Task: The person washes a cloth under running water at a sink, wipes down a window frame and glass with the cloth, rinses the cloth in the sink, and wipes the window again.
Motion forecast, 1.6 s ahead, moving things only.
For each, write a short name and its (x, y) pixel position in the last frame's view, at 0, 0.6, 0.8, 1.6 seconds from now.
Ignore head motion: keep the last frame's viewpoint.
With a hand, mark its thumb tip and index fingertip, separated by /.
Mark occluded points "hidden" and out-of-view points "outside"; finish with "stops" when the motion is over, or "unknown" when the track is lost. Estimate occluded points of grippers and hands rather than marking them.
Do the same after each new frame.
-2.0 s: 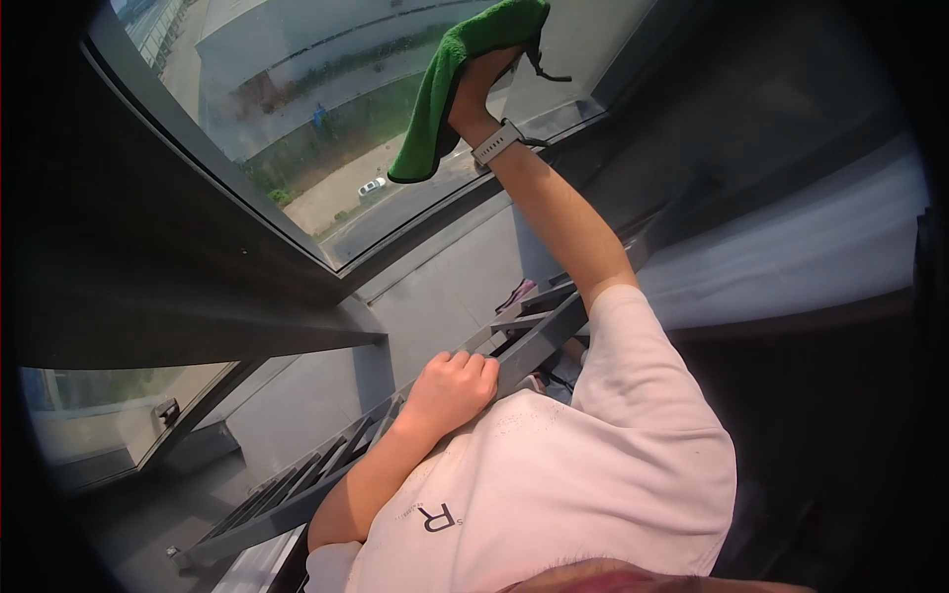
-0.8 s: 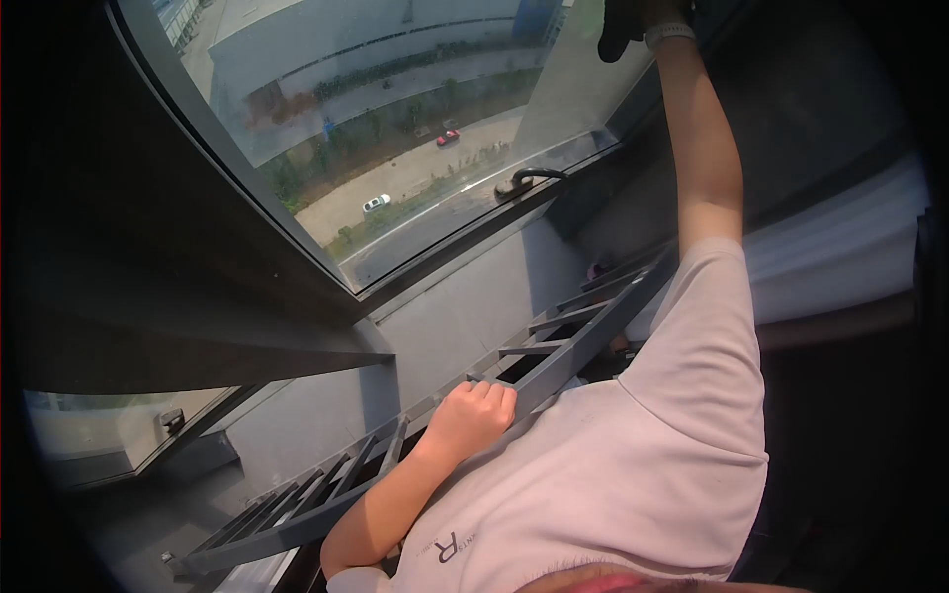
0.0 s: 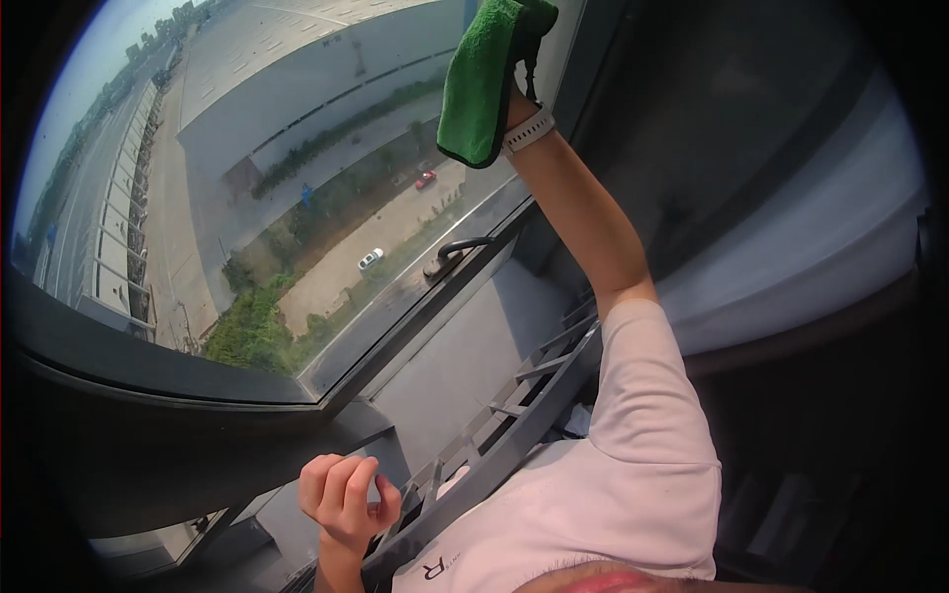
green and dark gray cleaning cloth: (483, 77) (497, 52) (513, 26) (546, 69)
left hand: (372, 474)/(368, 460) (337, 317)/(325, 279) (215, 425)/(206, 410) (247, 536)/(234, 532)
right hand: (494, 27)/(506, 15) outside outside (548, 38)/(560, 34)

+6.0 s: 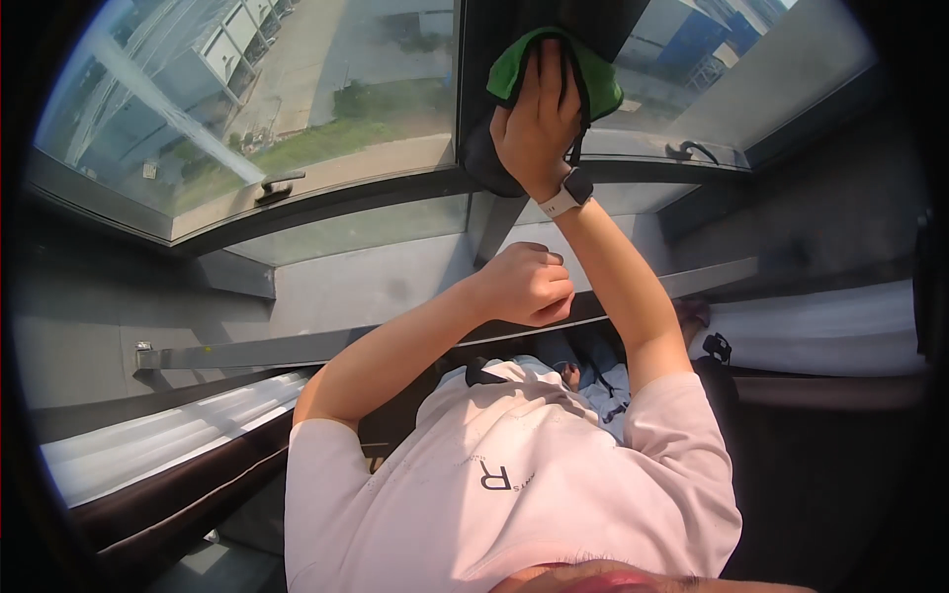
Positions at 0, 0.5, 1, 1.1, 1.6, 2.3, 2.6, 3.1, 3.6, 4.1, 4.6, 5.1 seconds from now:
green and dark gray cleaning cloth: (537, 82) (532, 46) (527, 7) (564, 97) (561, 100) (569, 95) (564, 94) (553, 107) (558, 128) (586, 98) (648, 35) (561, 126)
left hand: (563, 291)/(547, 295) (565, 287)/(549, 294) (575, 285)/(559, 288) (581, 285)/(566, 289) (585, 256)/(576, 260) (595, 233)/(585, 237) (593, 238)/(584, 243) (577, 254)/(566, 257) (587, 277)/(571, 284) (595, 303)/(576, 308) (589, 303)/(568, 308) (587, 309)/(572, 312)

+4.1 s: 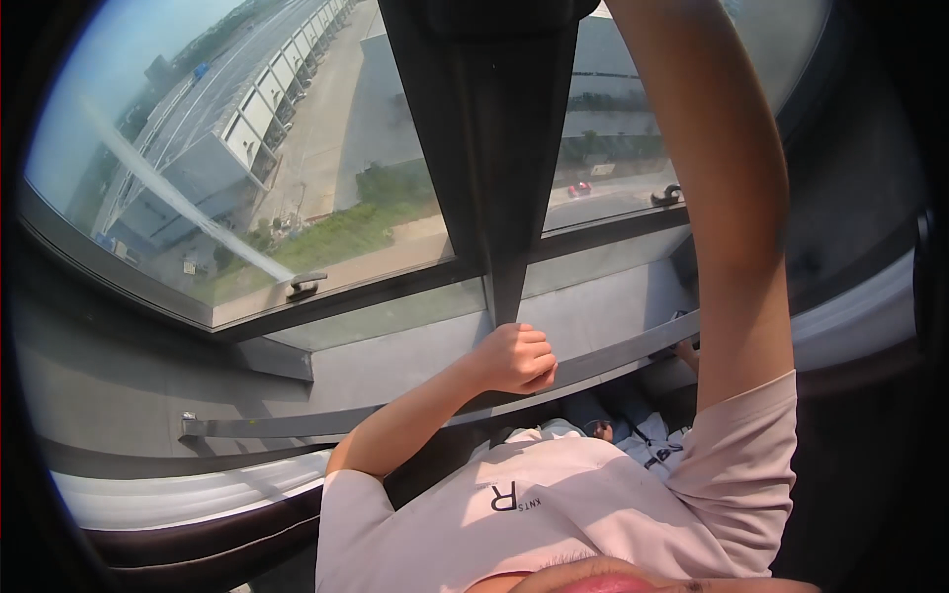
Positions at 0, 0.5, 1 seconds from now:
green and dark gray cleaning cloth: (502, 202) (489, 168) (504, 220)

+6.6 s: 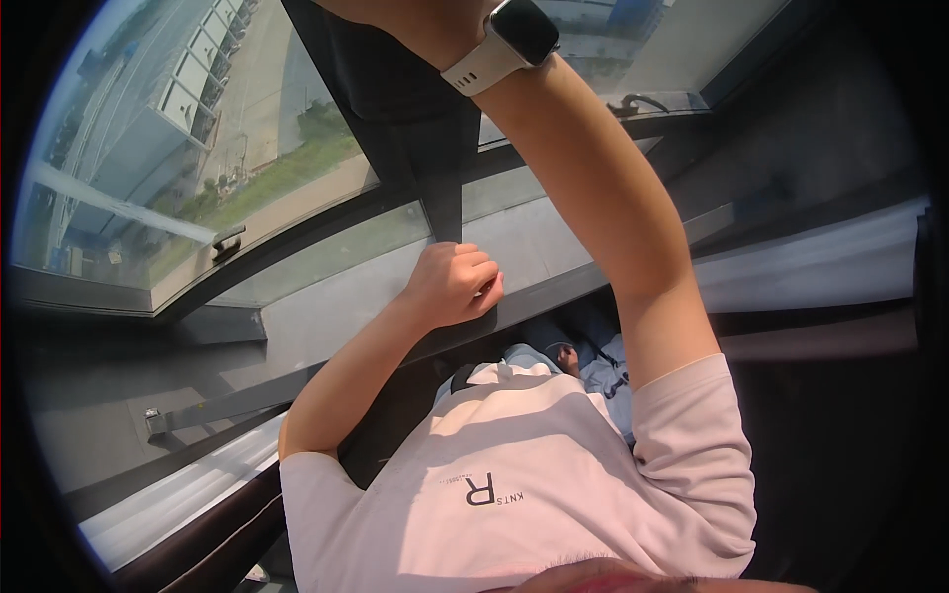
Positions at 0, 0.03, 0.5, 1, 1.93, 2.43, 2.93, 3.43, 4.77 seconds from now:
green and dark gray cleaning cloth: hidden hidden (464, 46) outside (402, 94) (414, 135) (407, 136) (400, 138) (417, 113)
left hand: (495, 275)/(477, 288) (494, 277)/(478, 289) (536, 256)/(525, 257) (506, 295)/(497, 297) (512, 283)/(504, 285) (504, 298)/(492, 299) (491, 295)/(482, 295) (491, 298)/(484, 296) (466, 248)/(461, 245)

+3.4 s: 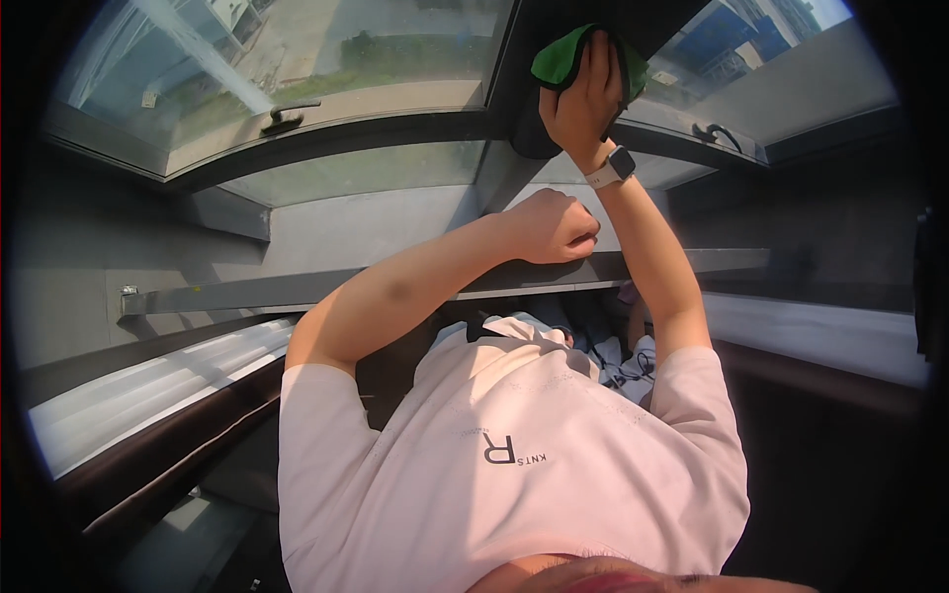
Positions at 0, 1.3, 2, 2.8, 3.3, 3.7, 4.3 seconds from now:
green and dark gray cleaning cloth: (575, 71) (608, 60) (613, 56) (577, 37) outside (701, 47) hidden
left hand: (584, 245)/(575, 242) (573, 193)/(568, 189) (575, 192)/(571, 188) (577, 207)/(567, 206) (577, 237)/(567, 236) (629, 232)/(608, 229) (618, 258)/(597, 254)
right hand: (545, 76)/(580, 38) (570, 72)/(576, 23) (574, 69)/(583, 19) (558, 42)/(567, 0) unknown

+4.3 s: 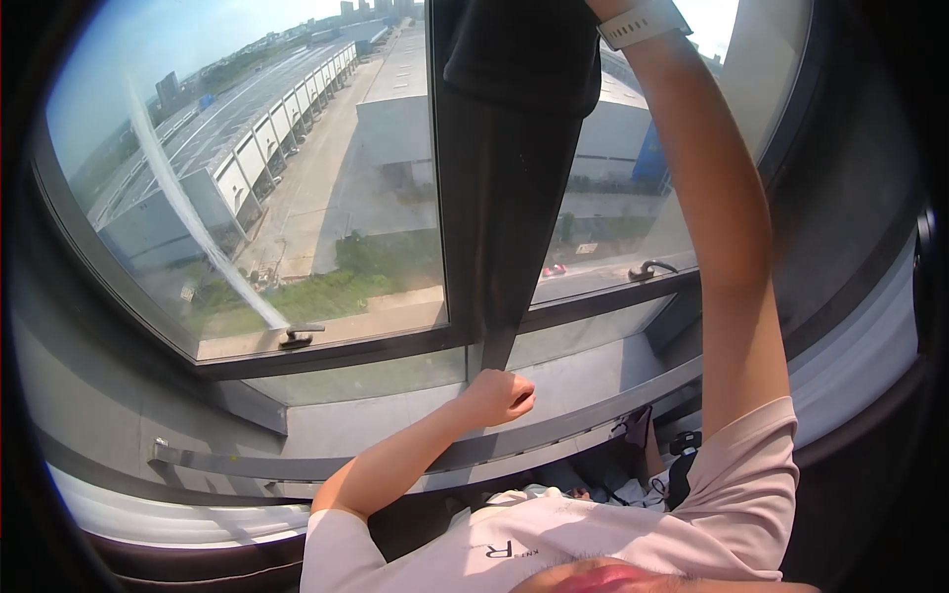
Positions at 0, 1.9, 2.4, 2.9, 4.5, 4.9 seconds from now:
green and dark gray cleaning cloth: (522, 56) hidden outside (333, 4) (421, 247) (415, 209)
left hand: (533, 400)/(519, 401) (515, 402)/(504, 399) (469, 413)/(460, 413) (401, 449)/(396, 447) (417, 446)/(404, 439) (413, 452)/(402, 444)

